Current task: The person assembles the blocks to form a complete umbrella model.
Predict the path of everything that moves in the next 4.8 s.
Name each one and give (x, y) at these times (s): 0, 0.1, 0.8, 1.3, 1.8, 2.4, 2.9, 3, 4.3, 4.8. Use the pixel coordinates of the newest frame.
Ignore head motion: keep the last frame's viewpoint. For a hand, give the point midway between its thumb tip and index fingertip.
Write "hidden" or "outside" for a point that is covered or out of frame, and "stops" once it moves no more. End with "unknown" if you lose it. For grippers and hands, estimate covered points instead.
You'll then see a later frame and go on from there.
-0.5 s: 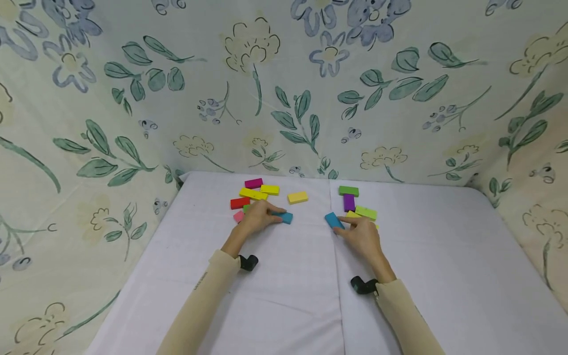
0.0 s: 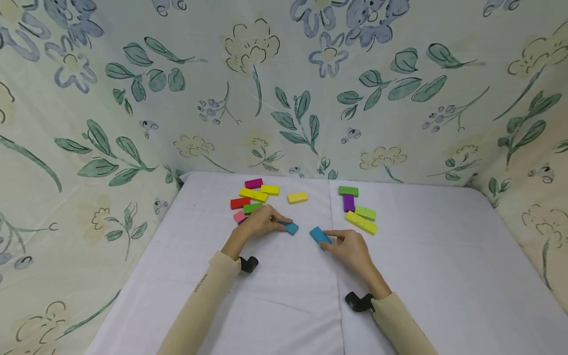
blue block: (320, 237) (318, 241) (312, 243) (310, 244) (306, 247) (297, 256) (295, 257) stops
right hand: (327, 240) (323, 243) (319, 243) (316, 245) (312, 247) (302, 255) (300, 257) (300, 257) (296, 259) (293, 258)

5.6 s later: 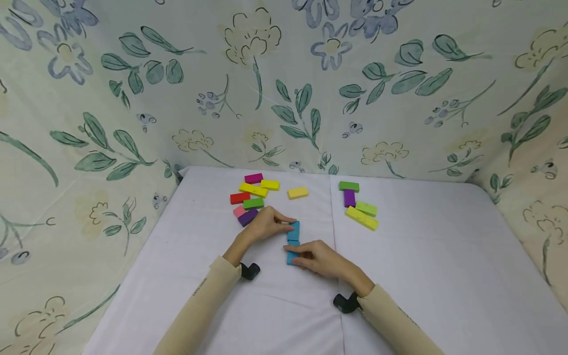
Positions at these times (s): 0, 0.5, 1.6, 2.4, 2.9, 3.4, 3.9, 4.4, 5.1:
light green block: (366, 208) (366, 208) (366, 208) (366, 207) (366, 205) (325, 214) (316, 221) (309, 219) (300, 217)
left hand: (299, 226) (299, 226) (299, 227) (299, 235) (299, 238) (299, 238) (300, 241) (300, 245) (301, 246)
right hand: (292, 257) (292, 257) (301, 249) (370, 207) (369, 204) (328, 213) (319, 219) (313, 219) (306, 214)

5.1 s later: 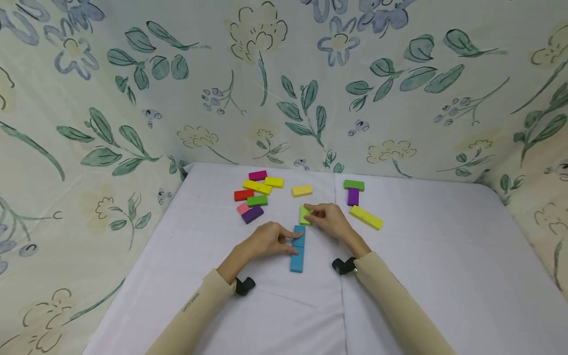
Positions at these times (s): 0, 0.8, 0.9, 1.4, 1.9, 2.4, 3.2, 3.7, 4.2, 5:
right hand: (310, 212) (305, 215) (306, 214) (305, 215) (305, 215) (304, 215) (305, 215) (306, 213) (306, 213) (332, 208)

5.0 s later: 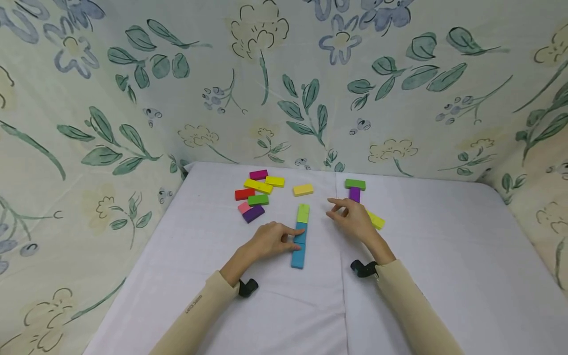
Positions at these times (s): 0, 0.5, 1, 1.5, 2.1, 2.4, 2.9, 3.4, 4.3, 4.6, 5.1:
long pale yellow block: (374, 219) (374, 219) (367, 216) (367, 215) (361, 214) (346, 210) (329, 207) (323, 203) (321, 202) stops
right hand: (333, 208) (356, 206) (368, 214) (369, 215) (362, 213) (349, 211) (332, 209) (324, 203) (321, 203) (321, 204) (303, 212)

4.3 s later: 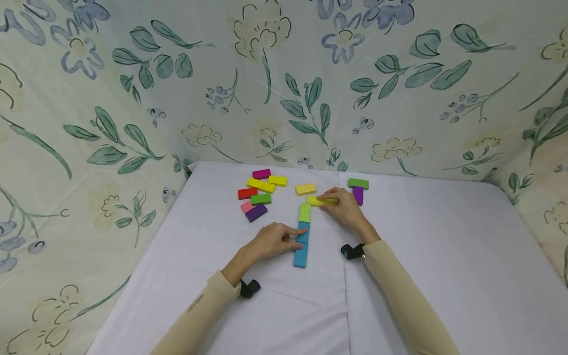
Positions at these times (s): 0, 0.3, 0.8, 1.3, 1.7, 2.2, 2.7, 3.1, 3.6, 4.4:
left hand: (309, 240) (309, 240) (309, 240) (309, 240) (309, 240) (309, 240) (309, 239) (309, 239) (309, 239) (303, 230)
right hand: (324, 203) (324, 203) (306, 211) (306, 214) (311, 206) (329, 205) stops

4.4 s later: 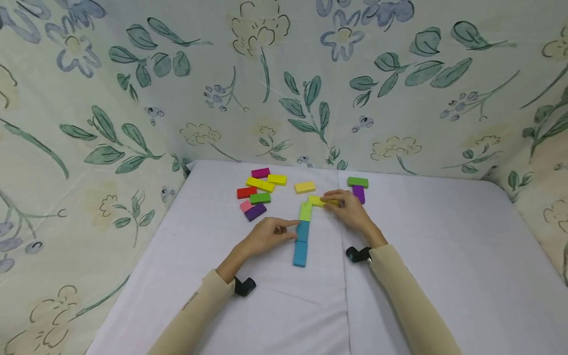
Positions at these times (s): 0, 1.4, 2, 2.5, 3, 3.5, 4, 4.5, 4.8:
long bright yellow block: (260, 183) (262, 185) (273, 189) (282, 194) (288, 196) (292, 196) stops
left hand: (302, 230) (266, 184) (279, 189) (289, 196) (294, 197) (298, 197) stops
right hand: (328, 204) (311, 222) stops

